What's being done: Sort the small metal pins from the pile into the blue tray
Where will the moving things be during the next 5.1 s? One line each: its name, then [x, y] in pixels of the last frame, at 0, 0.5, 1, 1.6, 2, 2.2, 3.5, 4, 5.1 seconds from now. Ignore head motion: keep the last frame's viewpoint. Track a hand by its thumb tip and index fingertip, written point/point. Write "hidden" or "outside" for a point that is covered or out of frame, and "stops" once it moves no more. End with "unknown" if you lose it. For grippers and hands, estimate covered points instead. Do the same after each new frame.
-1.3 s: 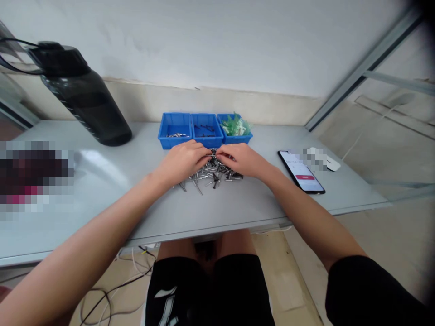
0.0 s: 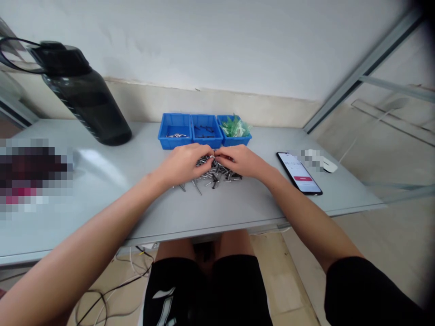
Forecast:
left hand: [211, 160]/[213, 158] [208, 161]/[208, 160] [208, 158]/[206, 159] [207, 157]/[207, 160] [209, 153]/[204, 154] [211, 156]/[207, 157] [214, 159]/[211, 159] [210, 151]/[214, 150] [208, 158]/[212, 156]

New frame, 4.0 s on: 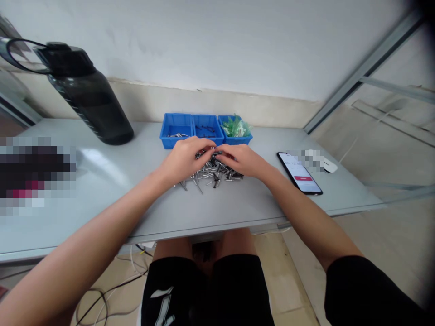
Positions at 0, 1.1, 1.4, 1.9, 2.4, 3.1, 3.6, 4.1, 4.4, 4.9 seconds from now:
left hand: [211, 151]/[214, 150] [209, 158]/[213, 156] [209, 158]/[213, 157] [208, 156]/[212, 154] [209, 157]/[210, 155] [216, 154]/[215, 155] [212, 158]/[208, 161] [213, 159]/[208, 160] [211, 156]/[209, 157] [207, 155]/[205, 157]
right hand: [218, 158]/[213, 156] [220, 154]/[216, 156] [221, 154]/[218, 156] [221, 156]/[221, 161] [222, 156]/[222, 161] [219, 160]/[220, 167] [218, 160]/[214, 152] [217, 159]/[214, 159] [220, 154]/[216, 157] [220, 157]/[219, 162]

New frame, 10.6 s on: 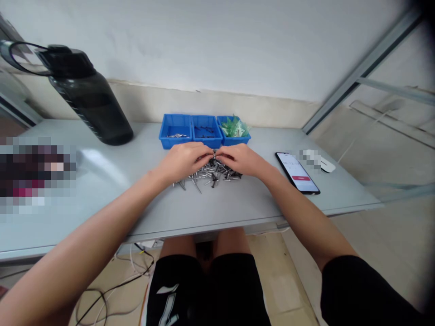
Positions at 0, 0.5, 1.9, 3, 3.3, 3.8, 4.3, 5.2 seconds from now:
small silver metal pin: [214, 155] [214, 155] [212, 154] [214, 155] [212, 156] [213, 155] [213, 150] [211, 140]
left hand: [210, 157]/[212, 157] [211, 158]/[210, 156] [206, 160]/[206, 159] [211, 158]/[213, 156] [207, 160]/[209, 158] [209, 157]/[206, 156] [205, 151]/[205, 152] [193, 152]/[190, 155]
right hand: [219, 157]/[216, 161] [218, 157]/[216, 158] [217, 158]/[210, 153] [217, 158]/[215, 163] [219, 157]/[214, 160] [217, 157]/[213, 157] [221, 151]/[219, 152] [217, 148]/[212, 148]

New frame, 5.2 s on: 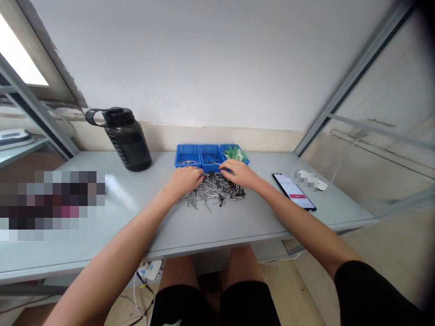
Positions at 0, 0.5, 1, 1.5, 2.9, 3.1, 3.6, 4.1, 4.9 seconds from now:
small silver metal pin: [217, 165] [197, 159] hidden hidden hidden hidden hidden hidden hidden
left hand: [203, 175]/[200, 178] [173, 163]/[168, 164] [203, 184]/[202, 187] [202, 181]/[200, 186] [210, 175]/[210, 176] [210, 175]/[210, 177] [214, 176]/[214, 176] [211, 179]/[208, 178] [211, 175]/[211, 175]
right hand: [223, 172]/[219, 171] [204, 163]/[198, 161] [219, 173]/[214, 175] [214, 182]/[212, 186] [216, 175]/[217, 179] [216, 175]/[216, 179] [215, 177]/[217, 181] [214, 180]/[214, 176] [217, 174]/[216, 177]

